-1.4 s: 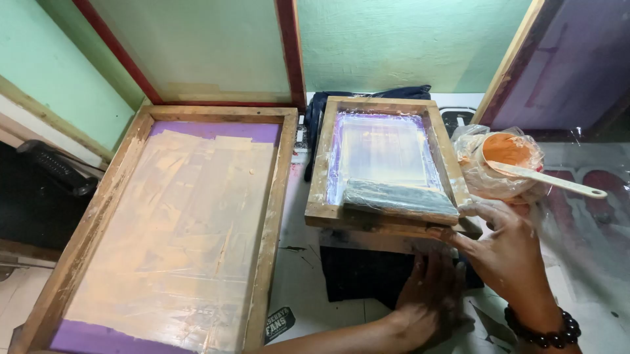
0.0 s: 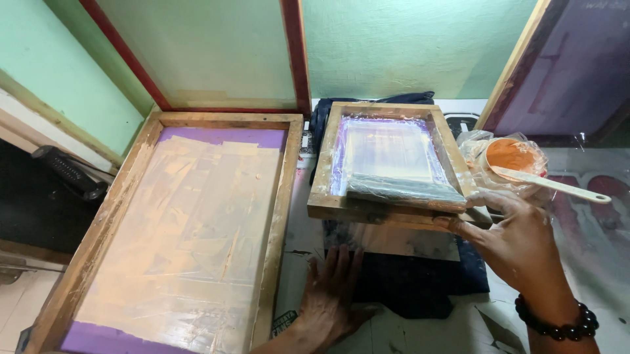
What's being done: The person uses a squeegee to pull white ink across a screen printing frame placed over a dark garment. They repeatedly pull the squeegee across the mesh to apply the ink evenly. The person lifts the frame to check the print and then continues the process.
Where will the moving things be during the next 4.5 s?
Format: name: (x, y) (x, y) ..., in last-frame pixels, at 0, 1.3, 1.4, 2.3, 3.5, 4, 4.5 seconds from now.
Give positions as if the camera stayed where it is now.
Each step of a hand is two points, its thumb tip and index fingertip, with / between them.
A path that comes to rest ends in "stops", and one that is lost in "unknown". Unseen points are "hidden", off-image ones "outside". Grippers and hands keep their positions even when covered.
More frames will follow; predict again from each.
small wooden screen printing frame: (388, 164) (386, 174) (386, 174) (388, 173) (388, 178) stops
ink-stained squeegee: (405, 194) (405, 194) (405, 194) (397, 122) (386, 128) (393, 120) (392, 141)
left hand: (378, 308)/(359, 251) (361, 306)/(359, 274) (351, 270)/(358, 246) (347, 166)/(344, 154) (377, 144)/(373, 143) (376, 134)/(379, 135) (369, 153)/(372, 150)
right hand: (450, 225)/(464, 207) (429, 270)/(448, 222) (410, 261)/(418, 220) (415, 145)/(415, 127) (389, 142)/(395, 137) (401, 141)/(400, 126) (403, 163)/(405, 156)

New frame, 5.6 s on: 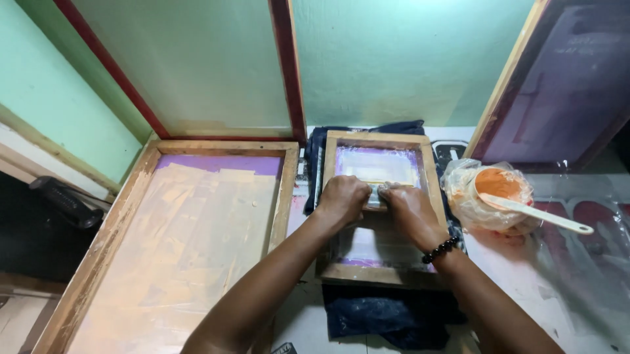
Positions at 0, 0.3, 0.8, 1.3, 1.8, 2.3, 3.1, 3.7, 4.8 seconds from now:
ink-stained squeegee: (375, 196) (381, 202) (373, 158) (378, 181) (373, 221) (370, 184) (373, 180) (373, 199) (378, 196)
left hand: (356, 200)/(361, 199) (362, 211)/(362, 200) (357, 159)/(360, 162) (363, 186)/(366, 184) (351, 238)/(355, 224) (349, 196)/(356, 189) (358, 182)/(356, 184) (351, 217)/(355, 204) (355, 199)/(361, 195)
right hand: (392, 205)/(391, 206) (402, 214)/(395, 203) (367, 176)/(377, 152) (386, 197)/(390, 185) (387, 233)/(383, 222) (382, 193)/(381, 190) (380, 194)/(386, 184) (388, 207)/(389, 202) (387, 209)/(389, 196)

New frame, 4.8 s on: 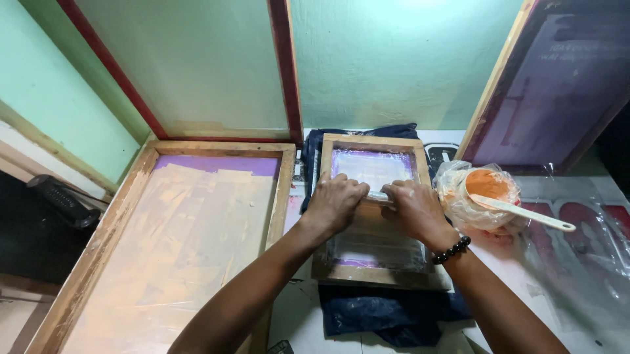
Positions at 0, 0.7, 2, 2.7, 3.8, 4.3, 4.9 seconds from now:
ink-stained squeegee: (376, 198) (377, 184) (375, 222) (372, 185) (373, 155) (372, 197) (370, 215)
left hand: (354, 200)/(360, 197) (349, 194)/(358, 184) (351, 239)/(359, 224) (353, 190)/(353, 191) (350, 168)/(356, 156) (349, 204)/(351, 203) (348, 226)/(352, 220)
right hand: (385, 211)/(387, 198) (390, 197)/(395, 187) (391, 234)/(394, 230) (375, 190)/(386, 193) (381, 169)/(387, 158) (390, 208)/(393, 200) (388, 225)/(387, 219)

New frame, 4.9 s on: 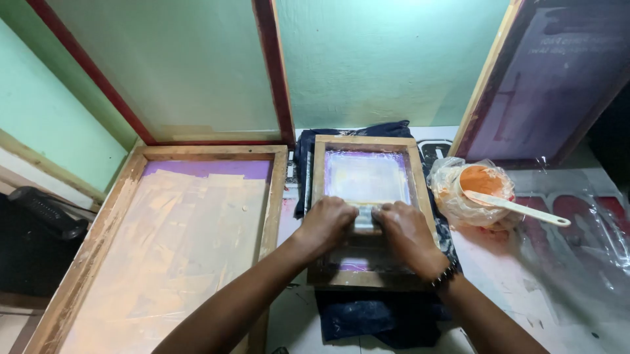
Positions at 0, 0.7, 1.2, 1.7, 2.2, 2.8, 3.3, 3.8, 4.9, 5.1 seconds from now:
ink-stained squeegee: (365, 218) (361, 166) (370, 170) (368, 203) (360, 159) (369, 170) (371, 173) (364, 179) (365, 158) (363, 157)
left hand: (343, 230)/(348, 224) (343, 170)/(344, 173) (352, 179)/(353, 174) (343, 217)/(344, 207) (344, 161)/(344, 163) (354, 178)/(350, 177) (346, 179)/(348, 174) (346, 181)/(346, 183) (350, 167)/(348, 158) (353, 164)/(351, 157)
right hand: (384, 228)/(382, 222) (366, 181)/(371, 164) (381, 187)/(384, 172) (385, 217)/(388, 205) (368, 171)/(375, 160) (385, 183)/(387, 178) (386, 187)/(387, 173) (373, 195)/(379, 183) (378, 174)/(382, 161) (367, 173)/(373, 160)

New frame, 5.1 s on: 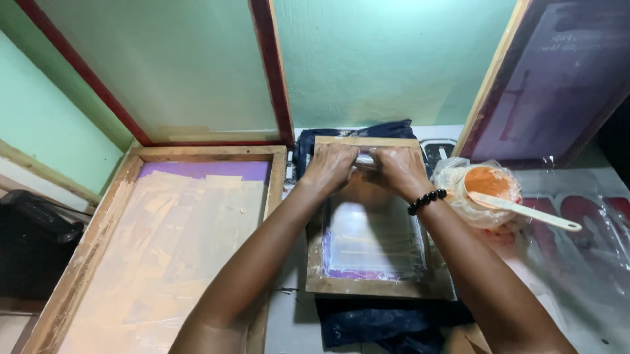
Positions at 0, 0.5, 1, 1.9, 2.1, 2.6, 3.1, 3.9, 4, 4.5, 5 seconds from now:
ink-stained squeegee: (364, 160) (372, 209) (372, 179) (364, 160) (367, 167) (375, 199) (368, 227) (368, 181) (371, 199) (368, 182) (375, 185)
left hand: (353, 168)/(351, 160) (359, 218)/(354, 215) (351, 191)/(355, 180) (342, 172)/(347, 163) (344, 183)/(349, 172) (355, 210)/(354, 203) (348, 239)/(350, 233) (346, 191)/(350, 183) (348, 204)/(351, 199) (348, 190)/(351, 185) (350, 192)/(353, 186)
right hand: (368, 177)/(374, 163) (381, 228)/(384, 212) (383, 193)/(388, 184) (365, 178)/(369, 162) (367, 183)/(377, 169) (387, 215)/(385, 200) (381, 240)/(381, 232) (373, 196)/(379, 183) (383, 201)/(385, 201) (382, 194)/(384, 188) (390, 202)/(396, 190)

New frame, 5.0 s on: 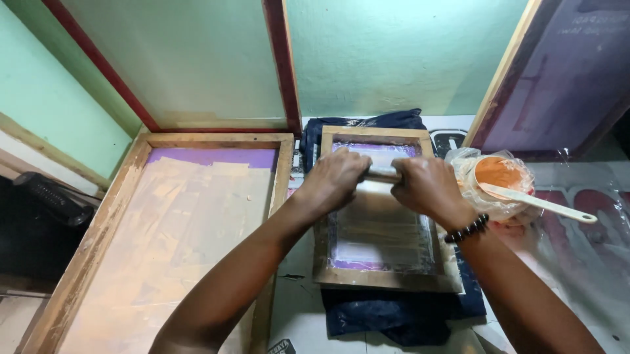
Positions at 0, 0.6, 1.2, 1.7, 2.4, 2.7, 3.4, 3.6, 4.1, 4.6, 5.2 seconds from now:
ink-stained squeegee: (381, 174) (377, 184) (372, 189) (378, 155) (380, 198) (373, 175) (371, 151) (370, 154) (383, 198) (379, 215) (372, 156)
left hand: (356, 181)/(359, 175) (351, 194)/(355, 191) (353, 200)/(355, 198) (352, 163)/(360, 155) (356, 207)/(358, 202) (350, 188)/(355, 179) (347, 163)/(355, 151) (349, 164)/(353, 158) (364, 202)/(362, 202) (357, 230)/(362, 224) (354, 167)/(354, 159)
right hand: (396, 192)/(402, 180) (388, 193)/(389, 187) (390, 200)/(387, 196) (392, 170)/(395, 159) (393, 210)/(391, 195) (387, 187)/(386, 174) (382, 169)/(386, 155) (379, 168)/(382, 154) (394, 208)/(390, 195) (397, 232)/(394, 223) (380, 168)/(385, 155)

